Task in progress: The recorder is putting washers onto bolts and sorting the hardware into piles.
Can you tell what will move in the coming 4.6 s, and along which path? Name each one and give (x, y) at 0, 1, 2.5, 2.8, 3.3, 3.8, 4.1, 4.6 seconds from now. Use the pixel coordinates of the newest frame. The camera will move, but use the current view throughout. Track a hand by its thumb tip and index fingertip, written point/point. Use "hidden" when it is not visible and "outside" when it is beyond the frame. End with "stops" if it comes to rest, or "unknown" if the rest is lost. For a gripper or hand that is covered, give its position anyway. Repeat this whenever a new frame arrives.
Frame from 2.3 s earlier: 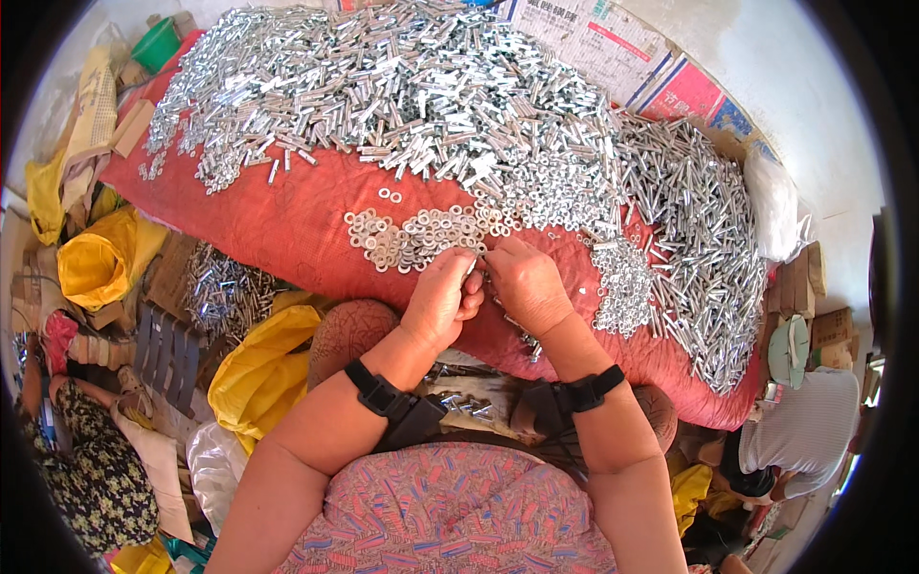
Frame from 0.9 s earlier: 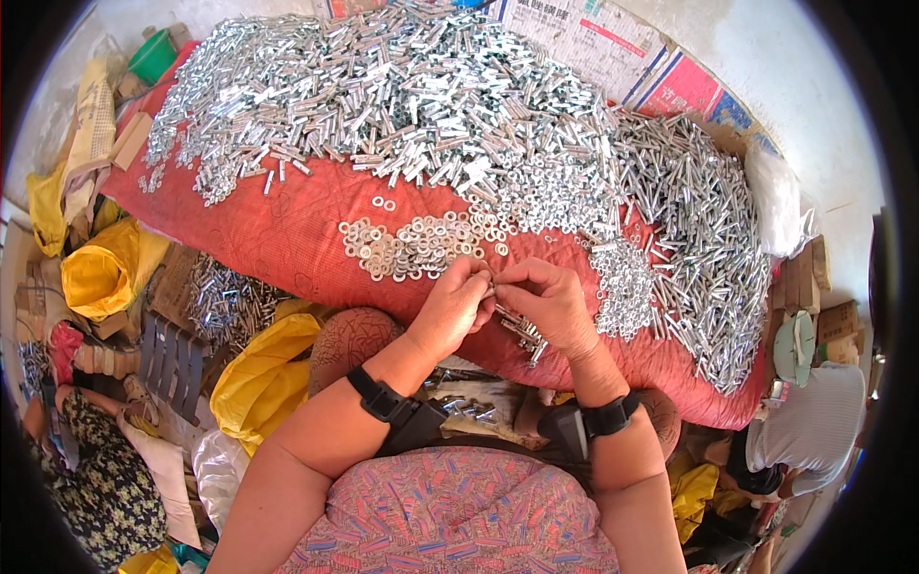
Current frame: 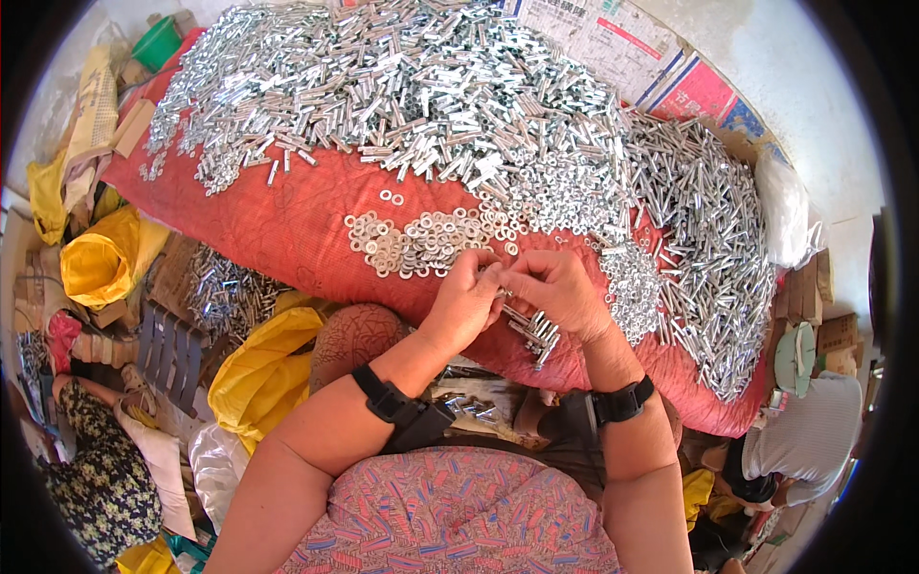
silver sleeve anchor bolt: (501, 278) (504, 290) (518, 305) (519, 310) (520, 306) (542, 361) stops
silver sleeve anchor bolt: hidden hidden hidden hidden hidden hidden (489, 161) (523, 233)
left hand: (497, 264)/(499, 264) (500, 266)/(501, 266) (518, 280)/(515, 274) (524, 282)/(523, 277) (519, 277)/(516, 270) (520, 266)/(519, 251) (483, 194)/(488, 184) (520, 246)/(522, 245)
right hand: (508, 279)/(508, 276) (518, 298)/(521, 288) (527, 312)/(527, 303) (531, 312)/(536, 315) (546, 302)/(540, 317) (661, 296)/(665, 299) (662, 312)/(660, 312) (667, 304)/(669, 295)

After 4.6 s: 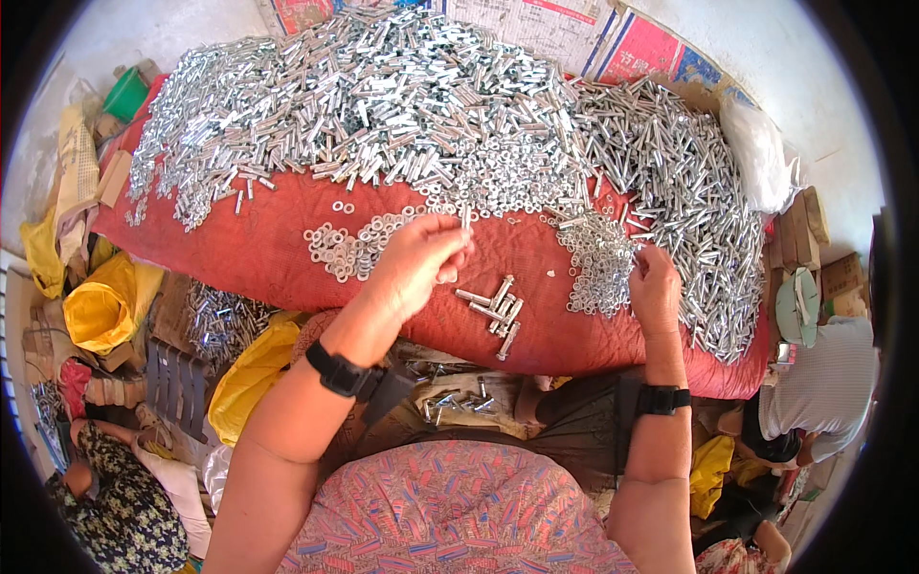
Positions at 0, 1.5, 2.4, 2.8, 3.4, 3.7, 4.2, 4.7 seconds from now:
silver sleeve anchor bolt: (465, 220) (451, 275) (434, 259) (456, 270) (455, 271) (454, 269) (454, 270) (465, 290)
small silver hex nut: hidden hidden hidden hidden hidden hidden (479, 243) (469, 287)
left hand: (463, 233)/(467, 232) (453, 257)/(464, 275) (421, 249)/(431, 260) (449, 263)/(451, 265) (448, 255)/(456, 261) (443, 253)/(453, 256) (445, 255)/(453, 258) (462, 264)/(467, 264)
right hand: (641, 269)/(641, 258) (573, 272)/(577, 273) (457, 281)/(457, 277) (473, 268)/(471, 264) (465, 261)/(467, 260) (490, 227)/(490, 224) (484, 249)/(484, 241) (471, 289)/(475, 283)

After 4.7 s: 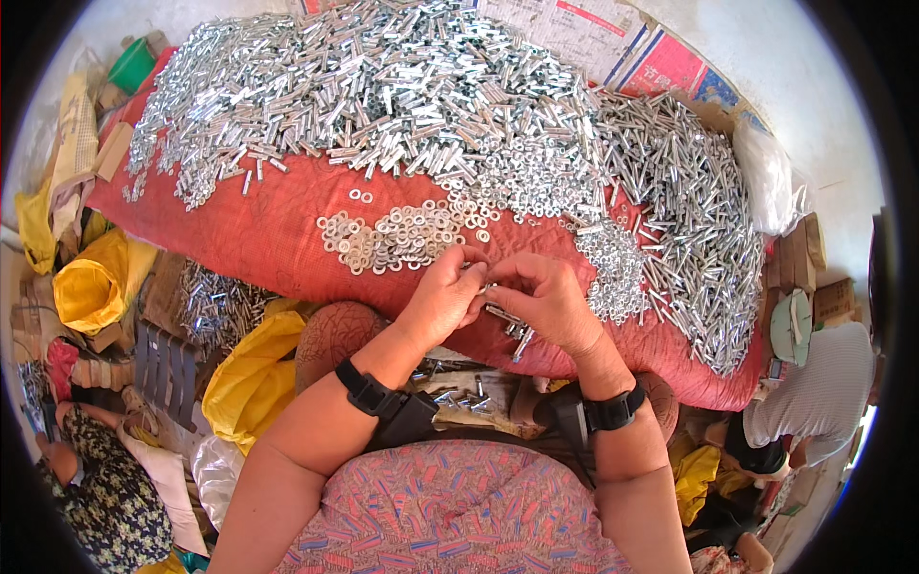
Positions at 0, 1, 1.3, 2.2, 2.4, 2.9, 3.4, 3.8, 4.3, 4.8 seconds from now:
silver sleeve anchor bolt: (485, 290) (497, 300) (499, 303) (499, 312) (502, 311) (503, 296) (519, 348) hidden hidden hidden
silver anchor sleeve: hidden hidden hidden hidden hidden hidden hidden (452, 155) (459, 192) (495, 291)
silver threaded bolt: hidden hidden hidden hidden hidden hidden hidden hidden (649, 289) (569, 268)
left hand: (483, 263)/(488, 263) (498, 276)/(501, 273) (502, 278)/(506, 275) (504, 287)/(509, 286) (506, 287)/(510, 285) (498, 272)/(503, 267) (525, 335)/(526, 314) (453, 187)/(448, 171) (462, 199)/(458, 198) (489, 284)/(497, 291)
right hand: (494, 289)/(497, 284) (504, 296)/(509, 296) (505, 299)/(512, 303) (507, 310)/(511, 303) (507, 309)/(511, 307) (524, 300)/(518, 324) (647, 275)/(651, 275) (650, 293)/(653, 292) (654, 299)/(654, 299) (590, 265)/(589, 256)

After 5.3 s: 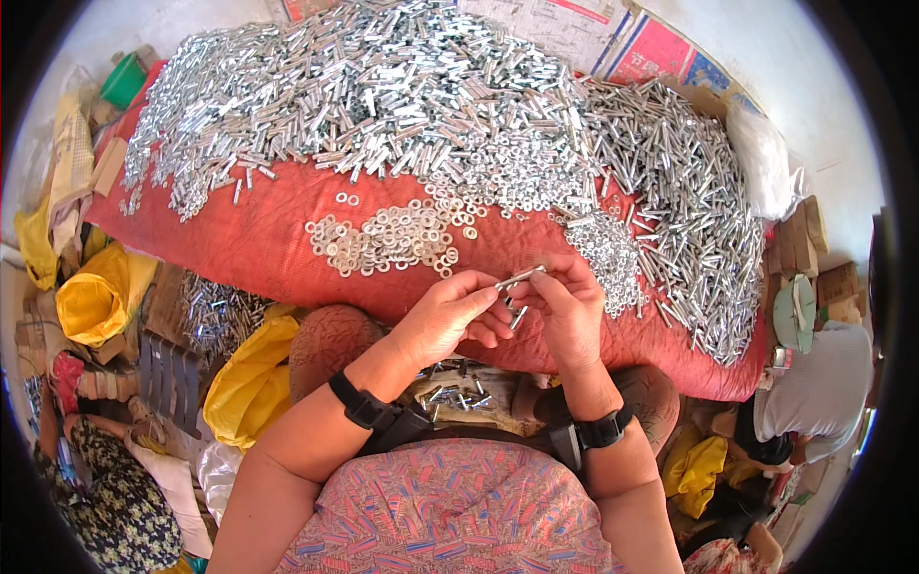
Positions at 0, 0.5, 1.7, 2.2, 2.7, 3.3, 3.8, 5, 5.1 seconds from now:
silver anchor sleeve: (501, 286) (477, 288) (462, 273) (452, 265) (428, 248) (433, 249) hidden (463, 263) (463, 264)
silver threaded bolt: (526, 274) (508, 293) (482, 290) (456, 274) (425, 268) (428, 266) hidden hidden hidden
left hand: (494, 289)/(504, 292) (477, 271)/(482, 280) (454, 254)/(465, 257) (444, 245)/(450, 256) (425, 236)/(440, 253) (428, 240)/(432, 251) unknown
right hand: (540, 272)/(540, 266) (525, 292)/(527, 282) (497, 304)/(502, 298) (565, 253)/(573, 253) (513, 252)/(516, 251) (463, 256)/(465, 253) (482, 249)/(482, 246) (479, 264)/(478, 256) (478, 267)/(477, 261)

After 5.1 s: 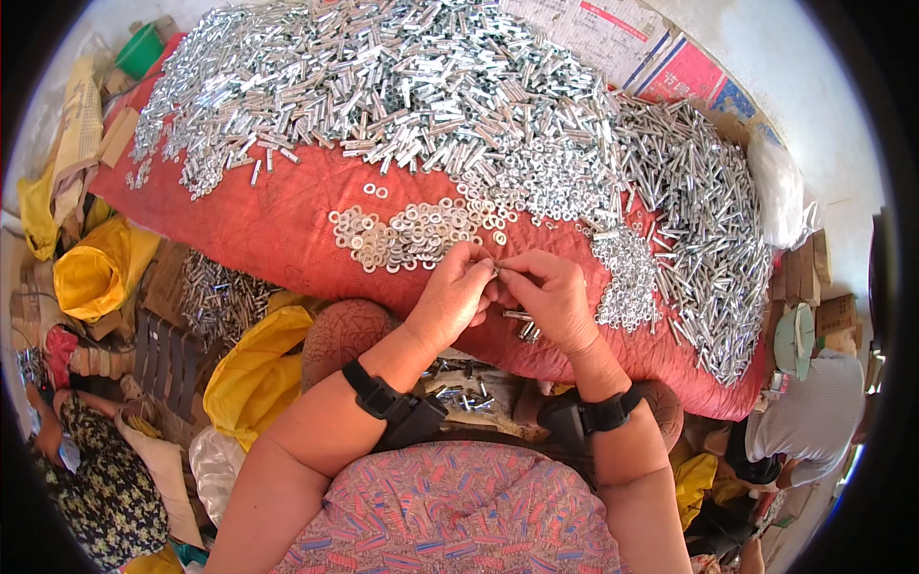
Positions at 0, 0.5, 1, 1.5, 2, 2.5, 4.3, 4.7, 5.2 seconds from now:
silver anchor sleeve: (491, 268) (493, 272) (497, 281) (499, 292) (503, 299) (511, 295) hidden hidden hidden
silver threaded bolt: hidden (500, 269) (503, 280) (504, 292) (513, 297) (518, 293) hidden hidden hidden
silver sleeve anchor bolt: hidden hidden hidden hidden hidden hidden (499, 261) (462, 253) (468, 250)
small silver hex nut: hidden hidden (505, 280) (505, 292) (514, 298) (518, 293) hidden hidden hidden
left hand: (493, 264)/(494, 265) (488, 253)/(491, 257) (493, 261)/(494, 263) (501, 271)/(503, 269) (505, 280)/(508, 279) (509, 273)/(507, 270) (494, 260)/(495, 253) (457, 246)/(464, 250) (465, 242)/(476, 251)
right hand: (507, 274)/(506, 267) (535, 233)/(533, 225) (513, 286)/(511, 275) (513, 290)/(511, 287) (515, 303)/(520, 301) (528, 277)/(523, 298) (523, 308)/(524, 293) (511, 281)/(513, 276) (509, 246)/(513, 248)

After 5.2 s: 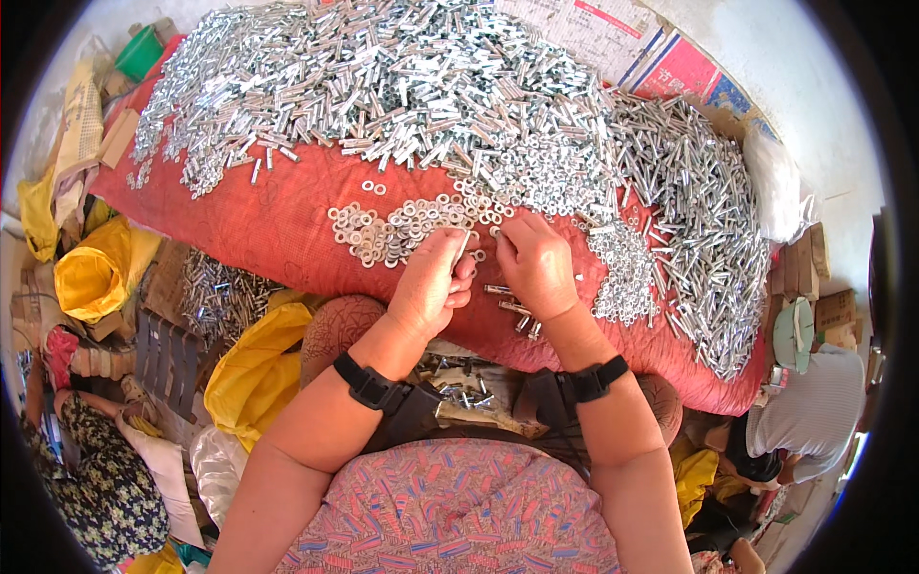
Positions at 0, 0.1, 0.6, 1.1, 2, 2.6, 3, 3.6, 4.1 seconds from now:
silver sleeve anchor bolt: (464, 245) (462, 248) (467, 250) (468, 250) (472, 252) (473, 254) (474, 254) (483, 254) (490, 261)
left hand: (460, 237)/(472, 246) (461, 236)/(470, 248) (466, 239)/(471, 253) (468, 243)/(472, 255) (471, 245)/(473, 255) (473, 246)/(473, 253) (473, 248)/(474, 251) (480, 251)/(482, 253) (486, 259)/(489, 259)
right hand: (504, 241)/(508, 244) (501, 241)/(503, 238) (503, 233)/(507, 233) (502, 245)/(507, 245) (515, 238)/(512, 234) (515, 266)/(517, 266) (509, 267)/(512, 266) (507, 259)/(508, 253) (505, 264)/(502, 260)

